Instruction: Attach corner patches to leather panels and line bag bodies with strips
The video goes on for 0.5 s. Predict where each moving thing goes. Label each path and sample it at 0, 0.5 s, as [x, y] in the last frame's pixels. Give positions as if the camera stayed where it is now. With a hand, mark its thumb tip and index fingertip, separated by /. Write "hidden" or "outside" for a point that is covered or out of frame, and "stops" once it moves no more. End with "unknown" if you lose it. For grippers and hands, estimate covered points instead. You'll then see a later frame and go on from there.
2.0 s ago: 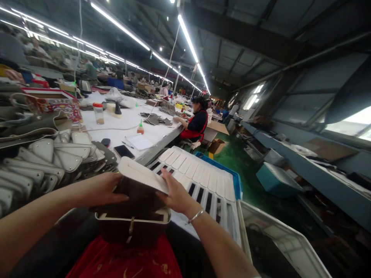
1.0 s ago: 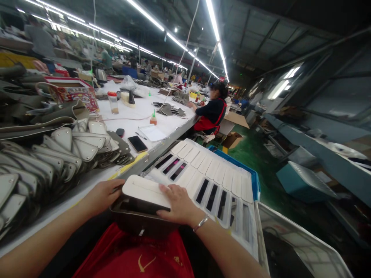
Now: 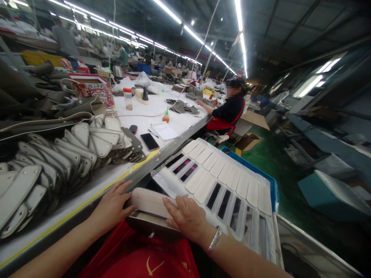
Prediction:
left hand: [135, 205]/[132, 201] [137, 199]/[142, 195]
right hand: [168, 223]/[164, 199] [164, 236]/[163, 205]

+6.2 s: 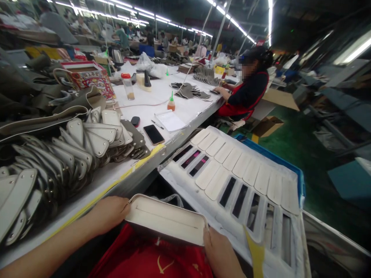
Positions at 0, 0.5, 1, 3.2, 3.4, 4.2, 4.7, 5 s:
dark olive leather bag body: [163, 237] [165, 236] [164, 238] [154, 230] [153, 229] [152, 229] [152, 227] [157, 229]
left hand: [131, 204]/[125, 214] [134, 202]/[126, 217] [132, 203]/[126, 214] [178, 244]/[197, 238] [178, 245]/[196, 239] [177, 254]/[196, 240] [177, 254]/[194, 236] outside/[194, 231]
right hand: [208, 231]/[203, 240] [208, 233]/[202, 240] [206, 235]/[204, 242] [204, 232]/[205, 249] unknown

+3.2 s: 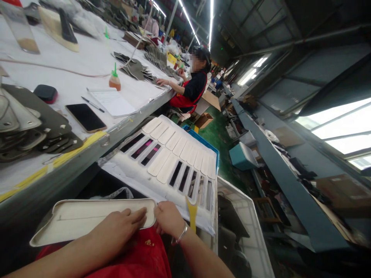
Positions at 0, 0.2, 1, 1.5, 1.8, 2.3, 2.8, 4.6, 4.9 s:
dark olive leather bag body: [96, 232] [95, 231] [94, 231] [93, 230] [100, 230] stops
left hand: [128, 232]/[148, 219] [129, 234]/[148, 220] [128, 241]/[147, 221] [128, 242]/[146, 218] [127, 263]/[144, 214] [55, 217]/[63, 208] unknown

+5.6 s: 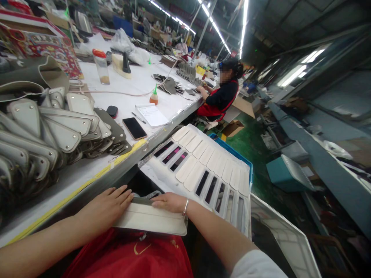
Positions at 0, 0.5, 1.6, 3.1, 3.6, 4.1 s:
dark olive leather bag body: [144, 203] [146, 208] [146, 206] [145, 200] [144, 200] [142, 222]
left hand: [118, 206]/[135, 199] [156, 234]/[159, 230] [164, 228]/[162, 231] [148, 225]/[147, 226] [148, 216]/[147, 221] [128, 215]/[128, 220]
right hand: [151, 204]/[146, 203] [181, 242]/[180, 234] [179, 238]/[176, 239] [169, 219]/[159, 233] [158, 216]/[147, 231] [153, 214]/[141, 230]

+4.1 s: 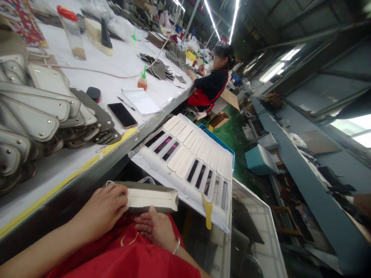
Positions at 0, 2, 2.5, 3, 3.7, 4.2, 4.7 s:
dark olive leather bag body: [140, 210] [146, 218] [139, 210] [145, 212] [156, 189] stops
yellow plastic scraper: [208, 211] [208, 211] [203, 208] [200, 206] [168, 212] [168, 216] [166, 218]
right hand: [151, 202]/[140, 217] [144, 223]/[134, 241] unknown

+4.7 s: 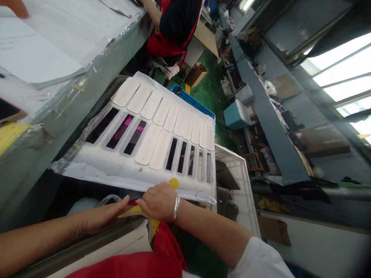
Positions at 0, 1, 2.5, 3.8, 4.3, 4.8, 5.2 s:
dark olive leather bag body: [90, 251] [85, 259] outside outside outside outside outside
yellow plastic scraper: [152, 212] [152, 223] hidden [158, 248] [150, 251] [165, 256] [179, 224]
right hand: [136, 202]/[146, 201] [138, 216]/[146, 215] unknown

